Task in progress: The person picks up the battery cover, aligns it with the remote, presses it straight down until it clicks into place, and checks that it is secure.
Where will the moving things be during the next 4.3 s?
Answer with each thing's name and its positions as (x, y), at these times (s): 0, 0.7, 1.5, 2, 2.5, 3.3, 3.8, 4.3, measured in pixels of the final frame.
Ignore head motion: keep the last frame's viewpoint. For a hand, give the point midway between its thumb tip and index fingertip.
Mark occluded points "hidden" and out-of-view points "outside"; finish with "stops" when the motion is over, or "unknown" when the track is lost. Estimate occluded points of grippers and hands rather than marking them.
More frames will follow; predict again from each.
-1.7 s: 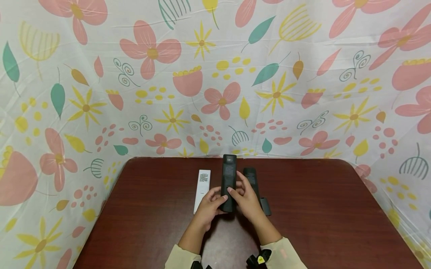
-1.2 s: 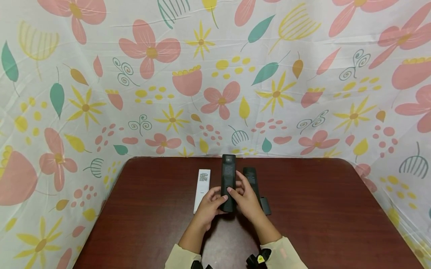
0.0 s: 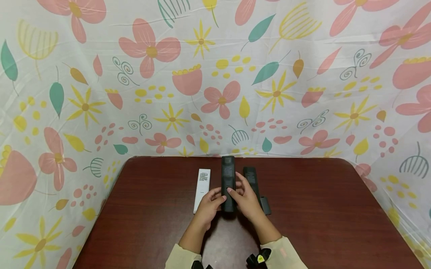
right hand: (239, 180) (238, 184) (238, 189) (237, 190) (237, 191) (238, 194) (236, 192) (239, 187)

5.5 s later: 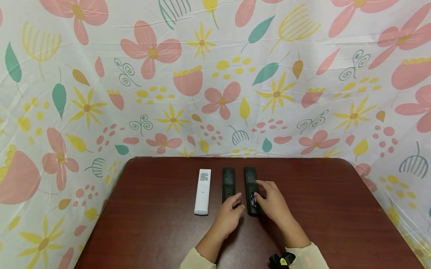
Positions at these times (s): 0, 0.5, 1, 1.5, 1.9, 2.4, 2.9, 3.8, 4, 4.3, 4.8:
black remote control: (252, 191) (252, 191) (252, 191) (252, 191) (252, 191) (253, 191) (251, 191) (250, 191) (250, 190) (248, 188) (244, 184)
black battery cover: (266, 204) (266, 204) (266, 204) (266, 200) (265, 200) (265, 200) (265, 200) (265, 199) (264, 199) (262, 198) (257, 195)
left hand: (249, 199) (253, 201) (255, 203) (257, 202) (258, 203) (256, 200) (257, 199) (257, 198) (256, 198) (254, 198) (249, 194)
right hand: (262, 186) (269, 191) (271, 197) (271, 198) (269, 199) (269, 199) (268, 199) (267, 199) (266, 198) (265, 197) (261, 193)

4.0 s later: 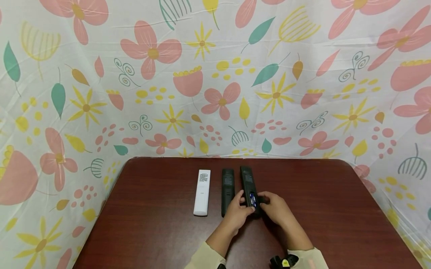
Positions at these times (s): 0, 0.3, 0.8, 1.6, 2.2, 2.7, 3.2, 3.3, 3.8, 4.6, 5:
black remote control: (250, 191) (248, 189) (243, 185) (233, 180) (232, 180) (232, 180) stops
black battery cover: (263, 200) (262, 199) (257, 195) (248, 192) (246, 186) (238, 187) (235, 190) (235, 190) (235, 190) (234, 191) (234, 194)
left hand: (256, 199) (254, 199) (249, 195) (238, 192) (235, 192) (236, 191) stops
right hand: (266, 199) (265, 198) (260, 194) (250, 190) (248, 182) (242, 180) (240, 182) (241, 182) (241, 183) (246, 179) (244, 180)

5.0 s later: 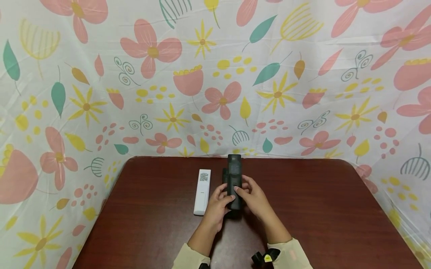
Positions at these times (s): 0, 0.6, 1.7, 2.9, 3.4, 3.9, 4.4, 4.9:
black remote control: (234, 182) (235, 182) (235, 182) (244, 184) (247, 188) (248, 193) stops
black battery cover: (234, 194) (235, 193) (235, 193) (245, 196) (248, 200) (249, 204) stops
left hand: (239, 189) (239, 190) (239, 189) (245, 195) (250, 199) (255, 204) (256, 205) (259, 206)
right hand: (245, 180) (244, 181) (244, 180) (254, 181) (257, 186) (257, 190) (258, 192) (258, 193)

